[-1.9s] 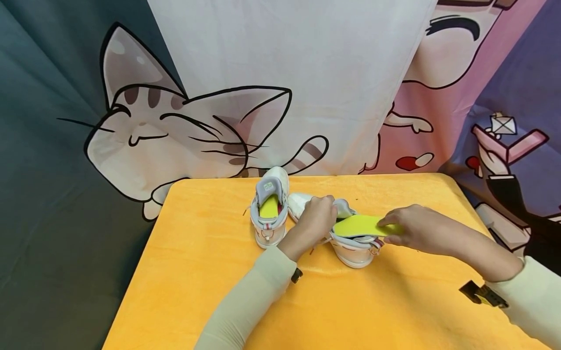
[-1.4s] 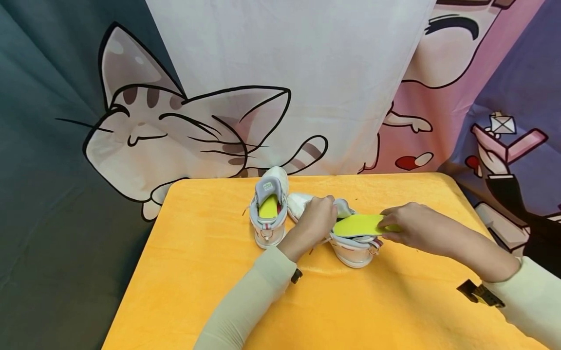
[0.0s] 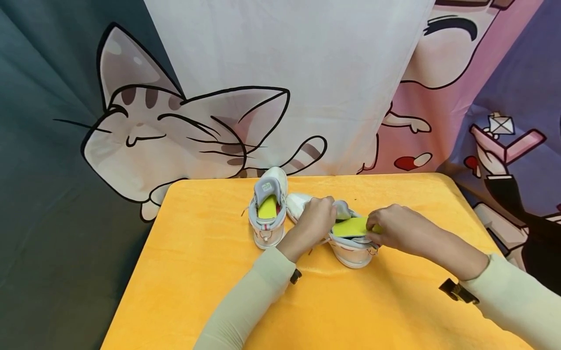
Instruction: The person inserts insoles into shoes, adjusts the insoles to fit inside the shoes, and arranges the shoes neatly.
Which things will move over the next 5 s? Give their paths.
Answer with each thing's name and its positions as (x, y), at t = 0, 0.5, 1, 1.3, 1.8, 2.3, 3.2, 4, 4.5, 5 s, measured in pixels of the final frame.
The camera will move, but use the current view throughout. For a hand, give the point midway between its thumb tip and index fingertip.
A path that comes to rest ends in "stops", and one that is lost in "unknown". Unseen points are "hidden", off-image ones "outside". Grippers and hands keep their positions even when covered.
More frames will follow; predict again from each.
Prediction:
right hand: (368, 239) (372, 244) (369, 237) (365, 235) (356, 234) (349, 235) (358, 237) (351, 235) (356, 221) (353, 222)

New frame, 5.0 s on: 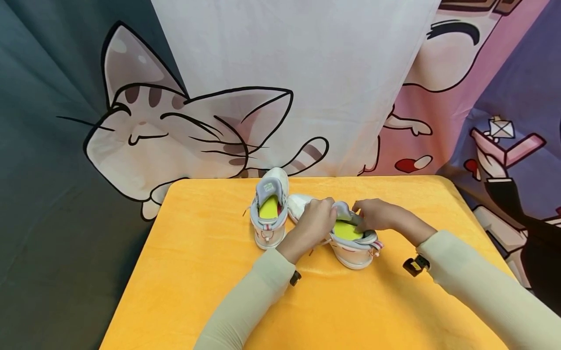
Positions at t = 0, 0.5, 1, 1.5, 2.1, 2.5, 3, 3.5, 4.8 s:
yellow-green insole: (347, 230) (348, 231) (346, 231) (346, 232) (345, 231) (346, 233) hidden hidden (335, 229)
right hand: (355, 223) (358, 216) (353, 227) (355, 225) (354, 229) (346, 236) (336, 243) (334, 239) (340, 248)

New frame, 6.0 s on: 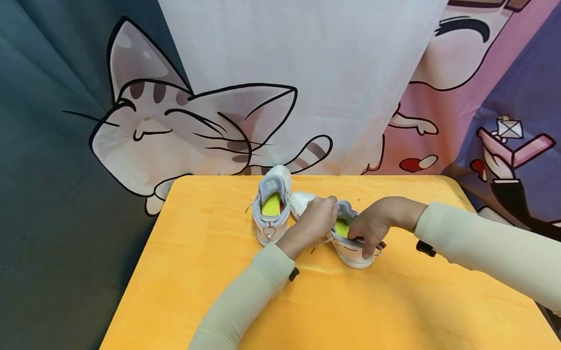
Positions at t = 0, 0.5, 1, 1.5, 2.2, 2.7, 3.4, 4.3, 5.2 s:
white and peach sneaker: (343, 237) (342, 238) (343, 240) (343, 238) (343, 239) (340, 233) (350, 241) (355, 244) (355, 244)
yellow-green insole: (343, 228) (341, 227) (338, 228) (349, 234) (350, 236) (342, 222) (355, 235) hidden (381, 249)
left hand: (337, 210) (337, 211) (338, 211) (338, 210) (335, 205) (320, 202) (319, 202) (314, 207) (314, 207)
right hand: (365, 257) (352, 254) (347, 247) (340, 234) (337, 240) (345, 247) (356, 259) (357, 254) (359, 251)

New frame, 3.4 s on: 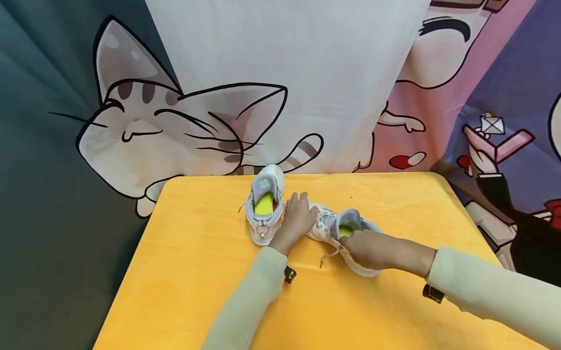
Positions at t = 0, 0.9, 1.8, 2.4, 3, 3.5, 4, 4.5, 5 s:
white and peach sneaker: (342, 237) (347, 241) (347, 240) (348, 240) (348, 239) (333, 215) (315, 202) (310, 204) (310, 204)
yellow-green insole: (346, 231) hidden (372, 244) (309, 203) stops
left hand: (311, 200) (307, 206) (306, 205) (336, 227) (341, 232) (320, 206) (303, 191) (297, 191) (295, 186)
right hand: (348, 255) (349, 250) (350, 247) (361, 220) (366, 231) (351, 213) (330, 202) (323, 206) (321, 199)

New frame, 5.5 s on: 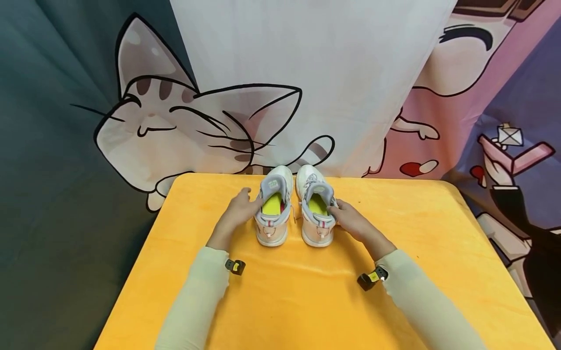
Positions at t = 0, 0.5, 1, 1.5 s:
white and peach sneaker: (316, 207) (317, 207) (319, 208) (328, 209)
white and peach sneaker: (274, 206) (275, 207) (285, 207) (296, 207)
left hand: (256, 192) (262, 204) (274, 204) (284, 204)
right hand: (327, 206) (328, 209) (334, 207) (343, 209)

